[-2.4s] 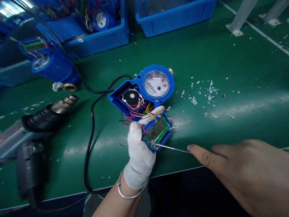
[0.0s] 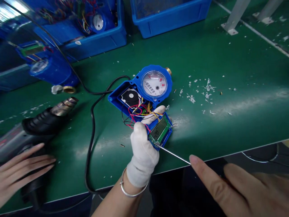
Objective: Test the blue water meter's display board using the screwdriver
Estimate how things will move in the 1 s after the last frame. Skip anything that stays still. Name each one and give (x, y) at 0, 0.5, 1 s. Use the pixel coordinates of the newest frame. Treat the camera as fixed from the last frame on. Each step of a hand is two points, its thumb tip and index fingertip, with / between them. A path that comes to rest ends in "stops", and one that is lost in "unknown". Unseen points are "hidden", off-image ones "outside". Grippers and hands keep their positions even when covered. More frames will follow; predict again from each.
orange-handled screwdriver: hidden (188, 157) (181, 158)

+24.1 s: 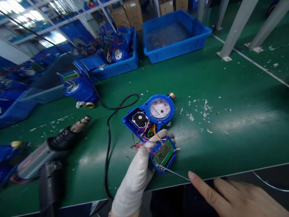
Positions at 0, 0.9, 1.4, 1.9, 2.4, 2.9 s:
LCD display board in blue housing: (163, 154) (162, 155) (162, 153) (152, 156) (159, 159) (168, 155)
orange-handled screwdriver: (184, 178) (170, 140) (173, 137) (167, 151) (170, 138) (177, 127)
left hand: (140, 144)/(164, 133) (133, 145)/(146, 143) (139, 159)/(143, 144) (138, 145)/(135, 146) unknown
right hand: (210, 181)/(190, 164) (165, 168)/(166, 128) (164, 166)/(170, 128) (163, 192)/(173, 139) (168, 156)/(165, 134) (172, 140)/(169, 126)

